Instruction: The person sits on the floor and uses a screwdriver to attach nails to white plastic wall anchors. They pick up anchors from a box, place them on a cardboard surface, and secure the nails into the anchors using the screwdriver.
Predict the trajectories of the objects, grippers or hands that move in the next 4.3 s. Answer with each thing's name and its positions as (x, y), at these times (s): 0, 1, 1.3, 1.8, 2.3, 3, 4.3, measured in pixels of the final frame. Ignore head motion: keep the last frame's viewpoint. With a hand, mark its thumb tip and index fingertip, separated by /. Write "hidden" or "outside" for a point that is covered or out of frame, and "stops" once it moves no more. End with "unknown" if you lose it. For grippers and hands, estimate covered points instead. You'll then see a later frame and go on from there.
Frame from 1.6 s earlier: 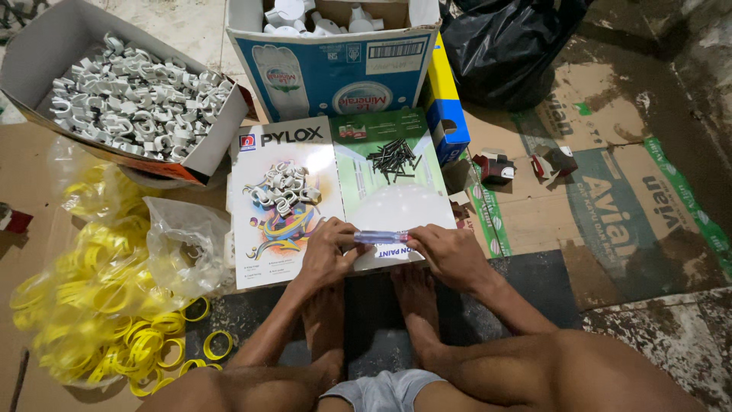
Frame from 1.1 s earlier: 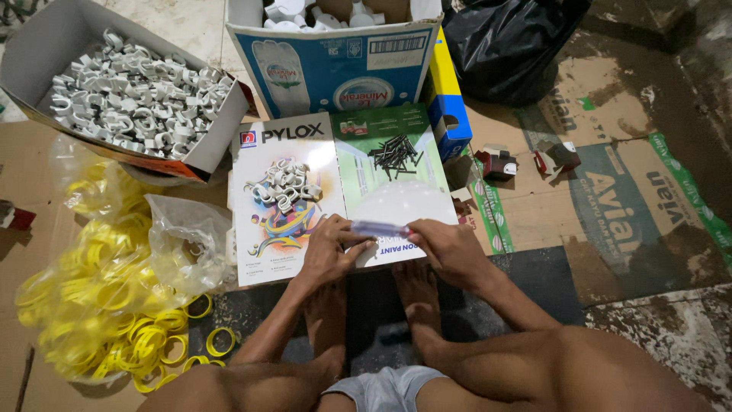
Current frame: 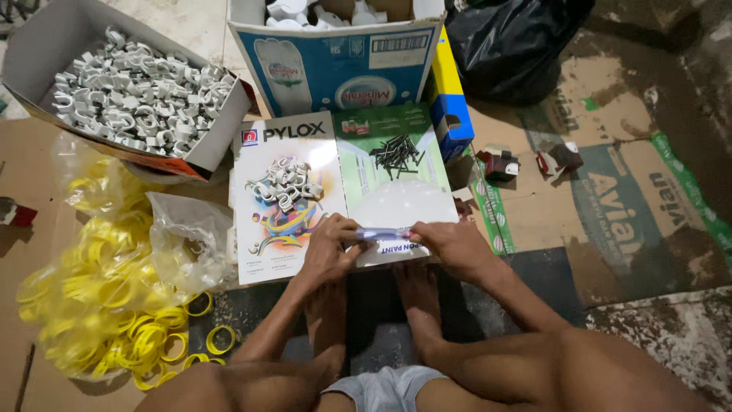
screwdriver with clear blue and red handle: (395, 233) (401, 228) (398, 235) (390, 203) (373, 187) (368, 186) (362, 187)
white plastic anchor clip: hidden hidden hidden (348, 216) (335, 203) (246, 128) hidden
left hand: (370, 247)/(368, 243) (371, 244)/(370, 243) (369, 246)/(368, 243) (350, 211)/(350, 208) (323, 195)/(331, 195) (232, 120)/(234, 123) (212, 109)/(203, 98)
right hand: (412, 237)/(416, 237) (414, 232)/(417, 235) (414, 238)/(419, 239) (399, 207)/(404, 216) (380, 191)/(386, 186) stops

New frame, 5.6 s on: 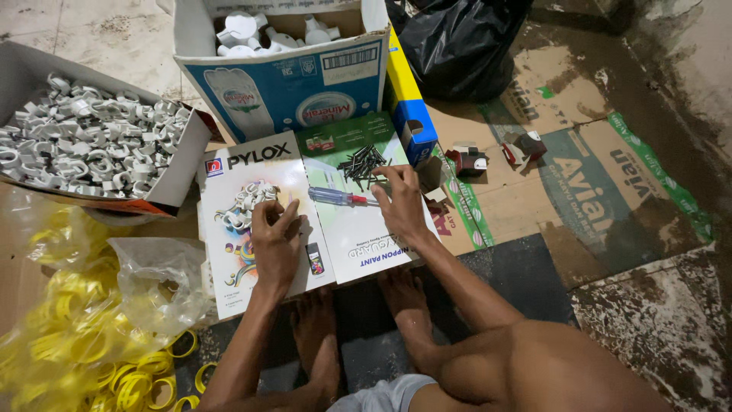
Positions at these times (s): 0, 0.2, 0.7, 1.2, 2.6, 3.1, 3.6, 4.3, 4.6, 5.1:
screwdriver with clear blue and red handle: (345, 199) (345, 199) (345, 199) (345, 199) (349, 195) (364, 229) (372, 248) (376, 248) stops
small black nail: hidden hidden hidden (351, 233) (348, 250) (349, 249) hidden hidden hidden hidden
left hand: (301, 218)/(297, 204) (294, 216)/(288, 197) (349, 255)/(346, 237) (347, 256)/(346, 246) (346, 257)/(347, 253) (348, 257)/(349, 255) (347, 258)/(342, 259) (348, 258)/(346, 258) stops
right hand: (376, 187)/(374, 174) (373, 185)/(366, 179) (370, 181)/(367, 185) (351, 227)/(348, 223) (371, 206)/(364, 194) (382, 233)/(380, 230) (392, 250)/(392, 249) (397, 251)/(398, 254) stops

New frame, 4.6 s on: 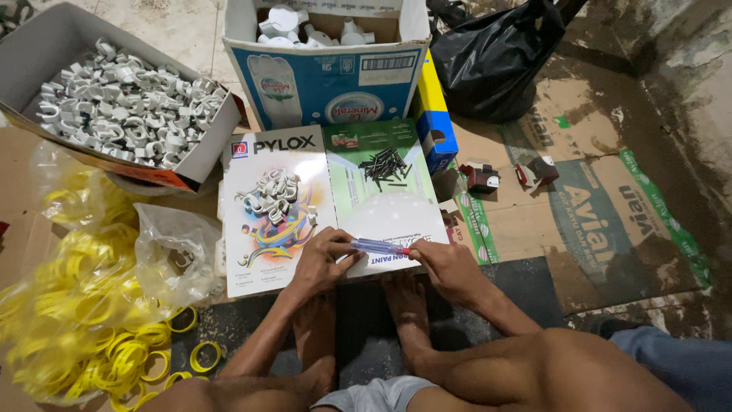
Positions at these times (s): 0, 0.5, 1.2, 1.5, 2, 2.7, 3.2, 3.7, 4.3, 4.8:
screwdriver with clear blue and red handle: (392, 248) (394, 250) (394, 247) (393, 251) (393, 250) (396, 248) (386, 225) (364, 211) stops
white plastic anchor clip: hidden hidden hidden hidden hidden hidden (361, 252) (351, 245) (223, 138) hidden
left hand: (361, 255)/(358, 254) (362, 255)/(360, 252) (360, 255)/(357, 255) (360, 258)/(358, 253) (360, 256)/(359, 252) (361, 258)/(362, 254) (362, 254)/(362, 250) (357, 248)/(357, 239) (217, 136)/(214, 130) (102, 75)/(89, 67)
right hand: (412, 252)/(413, 256) (416, 255)/(416, 259) (412, 254)/(412, 252) (413, 255)/(413, 256) (413, 254)/(416, 257) (417, 254)/(418, 257) (402, 230)/(407, 239) (371, 221)/(375, 207) stops

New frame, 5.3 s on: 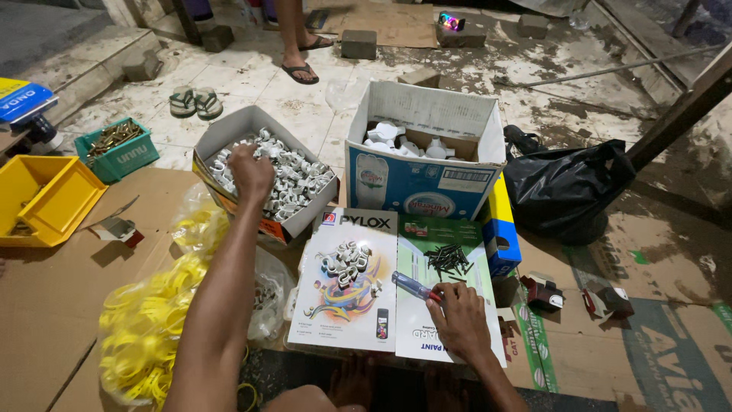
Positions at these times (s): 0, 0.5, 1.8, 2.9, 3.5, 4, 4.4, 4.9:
left hand: (262, 157)/(259, 146) (344, 223)/(345, 206) (416, 325)/(424, 317) (413, 338)/(415, 328) (419, 339)/(421, 328) (418, 340)/(420, 326) (417, 336)/(421, 324) (417, 339)/(421, 318)
right hand: (430, 302)/(436, 292) (432, 302)/(438, 293) (465, 288)/(465, 287) (458, 293)/(472, 287) (427, 327)/(430, 323) (424, 325)/(426, 322) (425, 324)/(427, 323) (424, 329)/(426, 330)

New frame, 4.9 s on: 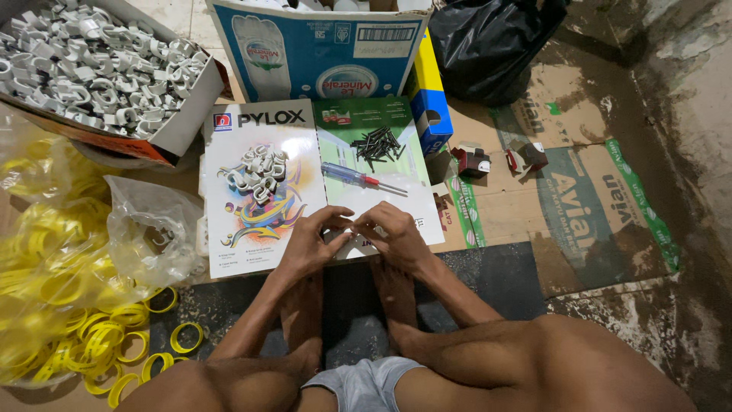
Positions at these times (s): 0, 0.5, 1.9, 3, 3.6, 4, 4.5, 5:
screwdriver with clear blue and red handle: (360, 179) (360, 179) (390, 209) (385, 218) (384, 223) (384, 218) stops
left hand: (352, 236)/(353, 214) (354, 236)/(357, 230) stops
right hand: (357, 226)/(358, 227) (364, 213)/(366, 209) (400, 219)/(390, 208) (403, 230)/(393, 220) (402, 237)/(395, 230) (404, 234)/(394, 217) (404, 232)/(397, 224) (404, 233)/(397, 230)

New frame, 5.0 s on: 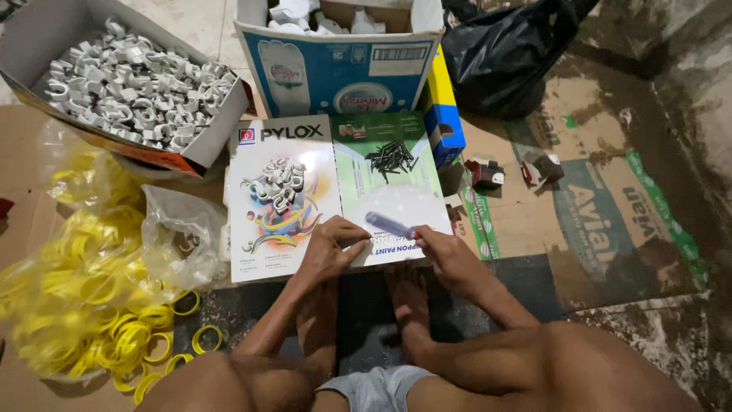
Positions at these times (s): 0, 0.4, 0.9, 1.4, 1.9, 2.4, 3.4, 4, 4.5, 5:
screwdriver with clear blue and red handle: (403, 230) (392, 201) (381, 191) (378, 191) (378, 189) (377, 190) (382, 192) (388, 187) stops
white plastic anchor clip: hidden (358, 223) (338, 208) (276, 163) (176, 107) (76, 51) hidden hidden hidden hidden
white plastic anchor clip: hidden hidden hidden hidden hidden hidden hidden (321, 197) (358, 236) (359, 242)
small black nail: hidden hidden hidden hidden hidden hidden hidden hidden (407, 169) (371, 220)
left hand: (366, 244)/(370, 238) (364, 231)/(362, 215) (337, 210)/(334, 195) (280, 161)/(268, 154) (174, 96)/(159, 94) (78, 48)/(44, 53) (304, 190)/(296, 180) (326, 203)/(325, 190) (361, 241)/(362, 227) (361, 245)/(360, 235)
right hand: (417, 244)/(410, 241) (406, 210)/(404, 203) (389, 201)/(392, 188) (388, 201)/(392, 188) (389, 198)/(391, 186) (389, 198)/(391, 188) (397, 188)/(396, 185) (400, 176)/(403, 173) (413, 174)/(407, 168) (369, 225)/(369, 216)

